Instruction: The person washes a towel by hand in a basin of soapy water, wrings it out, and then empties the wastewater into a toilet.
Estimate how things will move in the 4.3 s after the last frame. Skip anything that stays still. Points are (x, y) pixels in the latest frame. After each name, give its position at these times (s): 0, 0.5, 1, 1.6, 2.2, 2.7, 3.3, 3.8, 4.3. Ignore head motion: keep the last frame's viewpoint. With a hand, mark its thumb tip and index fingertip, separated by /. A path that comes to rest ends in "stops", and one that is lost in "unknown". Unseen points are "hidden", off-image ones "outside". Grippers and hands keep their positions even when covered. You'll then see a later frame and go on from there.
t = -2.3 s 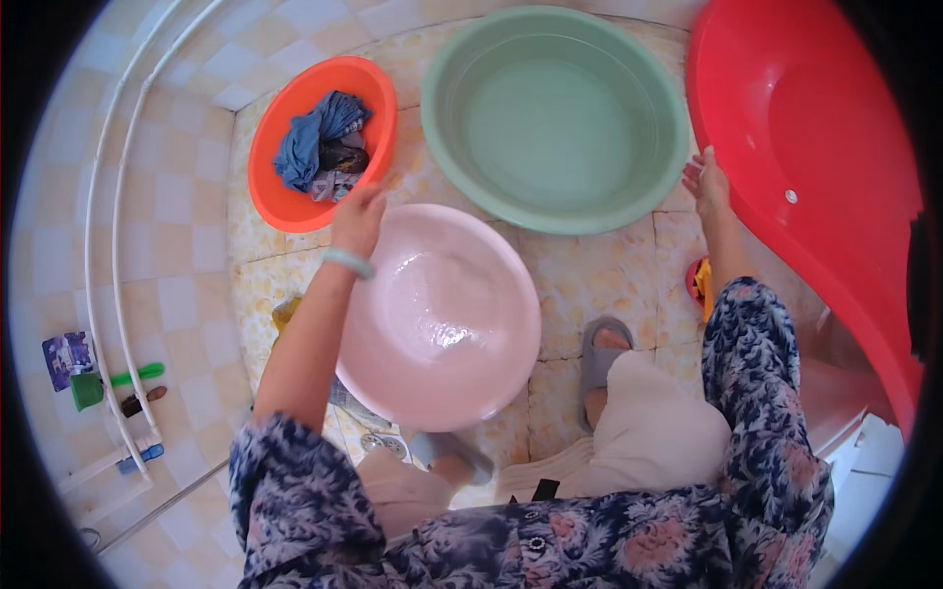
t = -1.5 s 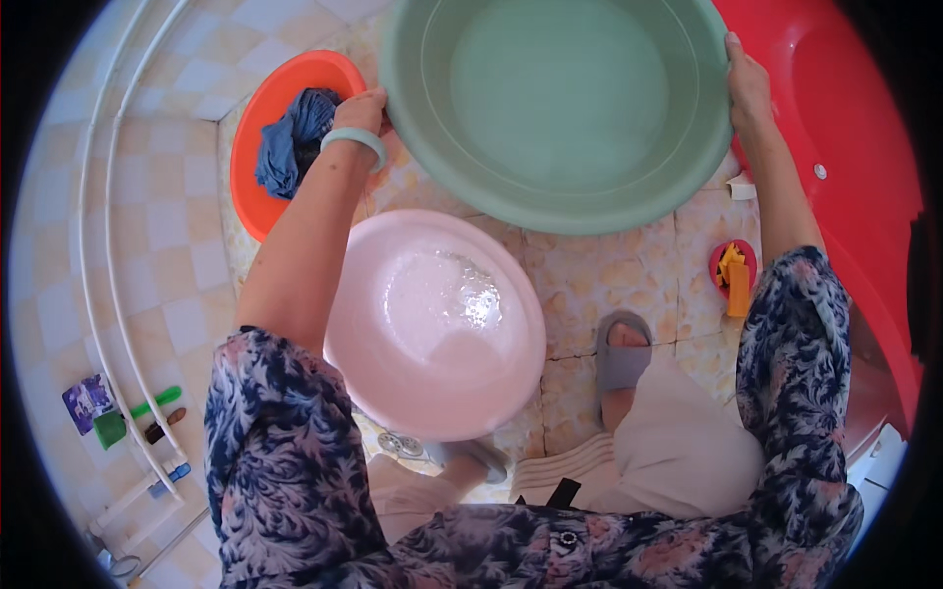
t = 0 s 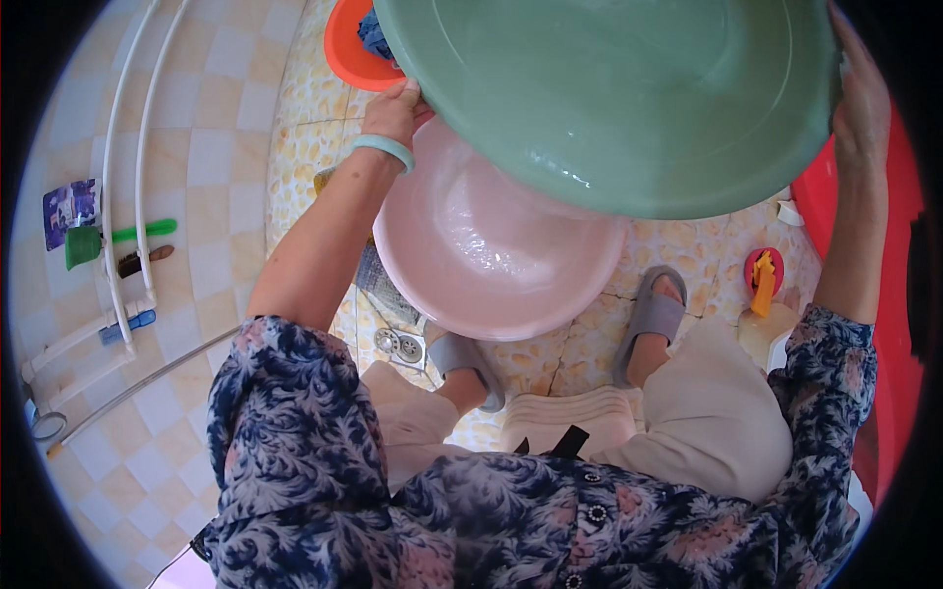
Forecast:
green plastic basin: (607, 66) (613, 62) (624, 70) (618, 75) (599, 58) (418, 91) (325, 91) (423, 83) (438, 91)
left hand: (411, 79)/(430, 80) (423, 97)/(435, 91) (447, 118)/(466, 110) (500, 143)/(516, 133) (456, 133)/(474, 128) (284, 209)/(294, 193) (205, 278)/(204, 271) (222, 328)/(194, 277) (236, 287)/(232, 268)

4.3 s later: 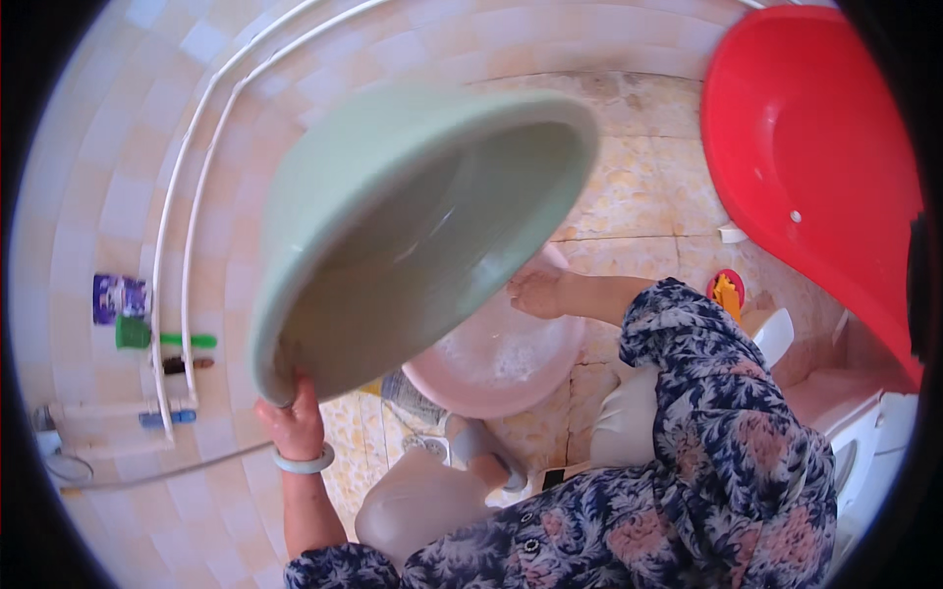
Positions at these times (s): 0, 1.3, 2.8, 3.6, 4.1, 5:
green plastic basin: (420, 236) (543, 127) (506, 120) stops
mustard and gray towel: (398, 395) (398, 395) (398, 395) (349, 342) (332, 351) (398, 301)
left hand: (292, 378)/(289, 364) (493, 191)/(492, 194) (471, 295)/(459, 290) (403, 357)/(393, 386) (352, 347)/(359, 348) (380, 293)/(388, 278)
right hand: (525, 298)/(519, 291) (616, 30)/(623, 28) (526, 164)/(523, 163) (508, 244)/(497, 234) (536, 245)/(528, 238) (468, 232)/(470, 252)

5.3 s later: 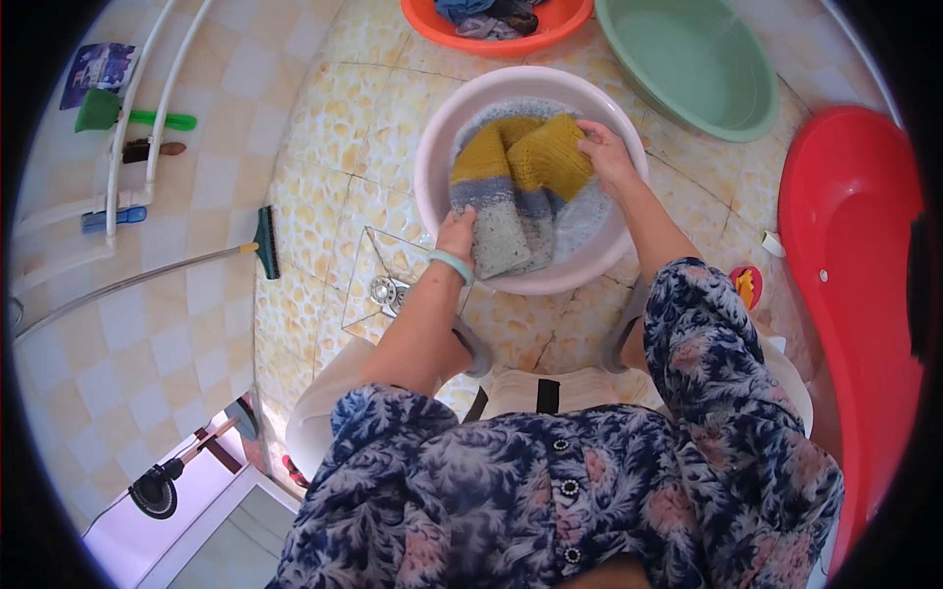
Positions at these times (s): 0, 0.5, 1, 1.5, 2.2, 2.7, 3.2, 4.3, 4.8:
mustard and gray towel: (516, 184) (533, 172) (543, 173) (545, 162) (546, 205) (556, 196) (531, 180) (540, 174) (539, 195)
left hand: (477, 200)/(481, 196) (541, 219)/(505, 169) (564, 241)/(538, 197) (510, 134)/(487, 137) (549, 225)/(517, 183) (535, 168)/(526, 167) (516, 126)/(513, 147) (499, 116)/(494, 130) (544, 220)/(533, 198)
right hand: (583, 137)/(581, 123) (573, 147)/(590, 131) (579, 165)/(598, 145) (564, 124)/(590, 125) (555, 202)/(563, 184) (547, 155)/(555, 149) (557, 135)/(557, 130) (544, 116)/(552, 117) (558, 211)/(559, 180)

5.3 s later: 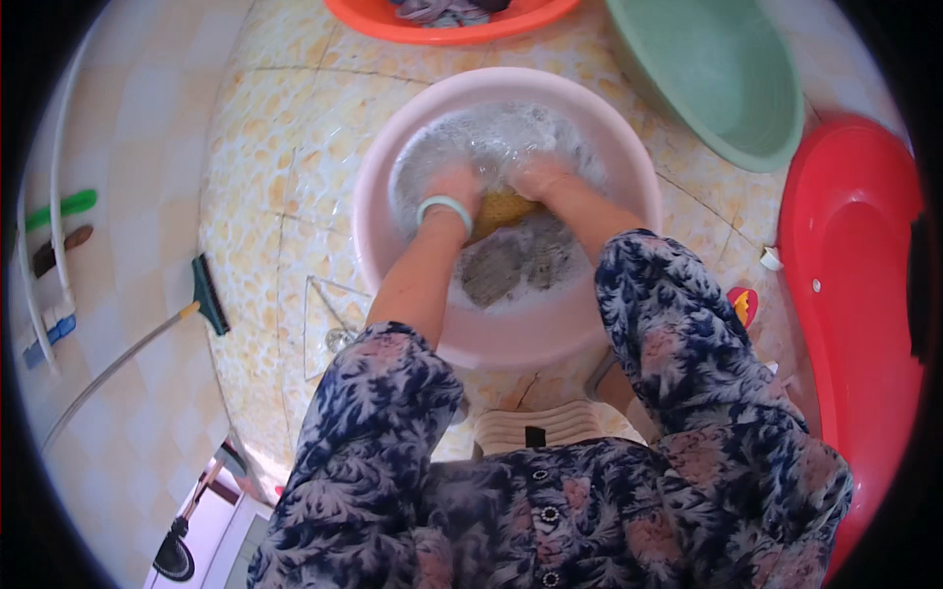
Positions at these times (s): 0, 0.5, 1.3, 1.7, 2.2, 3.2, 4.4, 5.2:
mustard and gray towel: (504, 214) (500, 172) (508, 227) (488, 243) (495, 252) (509, 225) (515, 214) (505, 208)
left hand: (485, 171)/(475, 167) (455, 106)/(458, 110) (487, 238)/(440, 207) (440, 202)/(442, 200) (457, 208)/(457, 204) (489, 207)/(453, 178) (515, 231)/(502, 213) (470, 144)/(472, 157)
right hand: (518, 168)/(522, 161) (509, 116)/(513, 118) (502, 279)/(507, 264) (514, 245)/(522, 231) (514, 190)/(518, 185) (499, 196)/(514, 169) (514, 225)/(509, 199) (498, 125)/(508, 127)

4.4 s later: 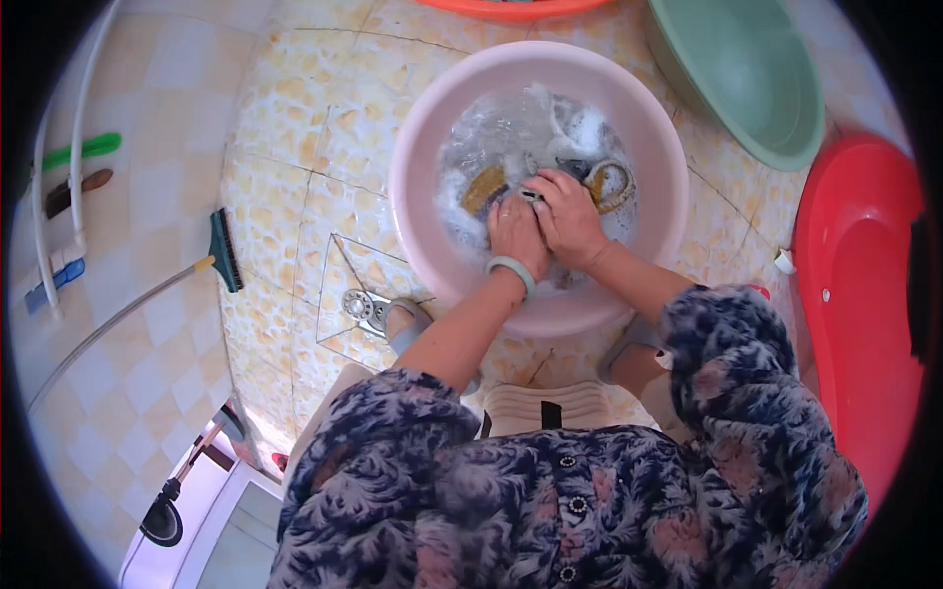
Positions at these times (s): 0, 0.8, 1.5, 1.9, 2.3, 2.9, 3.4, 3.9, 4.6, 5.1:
mustard and gray towel: (539, 191) (529, 186) (551, 204) (545, 199) (538, 175) (519, 182) (531, 181) (533, 209) (537, 205) (491, 203)
left hand: (538, 208)/(526, 190) (499, 121)/(499, 134) (553, 208)/(529, 174) (536, 157)/(505, 145) (486, 139)/(500, 165) (512, 193)/(501, 185) (461, 138)/(449, 148) (526, 172)/(519, 161) (507, 165)/(497, 167) (474, 126)/(482, 144)
right hand: (539, 201)/(535, 175) (527, 104)/(535, 108) (540, 147)/(553, 137) (530, 119)/(549, 117) (532, 252)/(534, 226) (521, 177)/(530, 161) (549, 110)/(561, 103) (542, 194)/(538, 182) (515, 131)/(519, 131) (499, 202)/(515, 188)

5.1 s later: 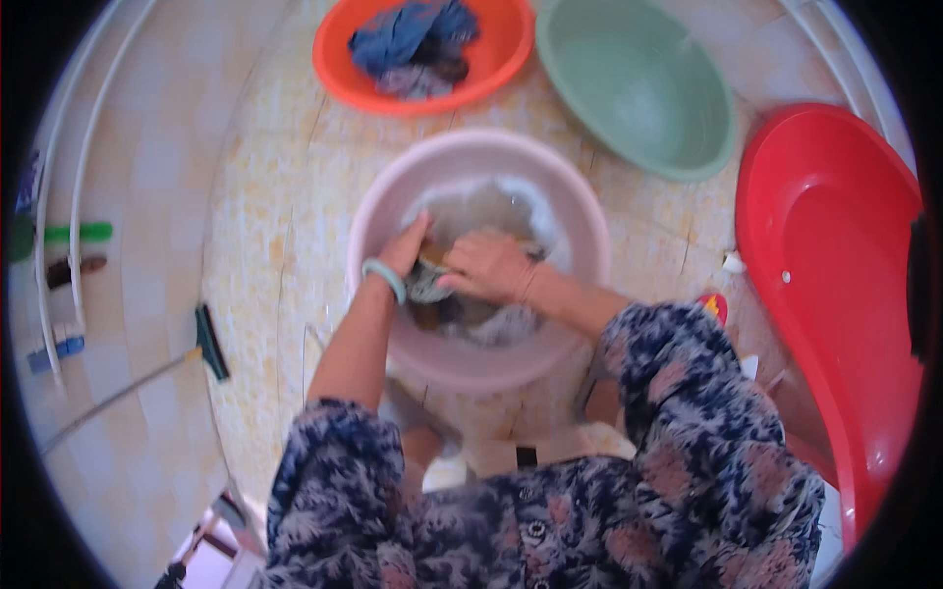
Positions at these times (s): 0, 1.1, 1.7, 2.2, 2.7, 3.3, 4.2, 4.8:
mustard and gray towel: (449, 280) (489, 274) (475, 283) (475, 298) (465, 275) (463, 264) (405, 177) (398, 196)
left hand: (427, 210)/(437, 226) (466, 236)/(455, 241) (464, 272)/(454, 249) (467, 259)/(449, 256) (440, 245)/(423, 231) (432, 242)/(422, 237) (311, 128)/(280, 128) (258, 179)/(255, 178)
right hand: (455, 278)/(467, 264) (487, 206)/(490, 204) (473, 255)/(482, 223) (465, 248)/(464, 240) (494, 258)/(515, 237) (490, 252)/(505, 237) (464, 130)/(461, 113) (540, 120)/(542, 101)

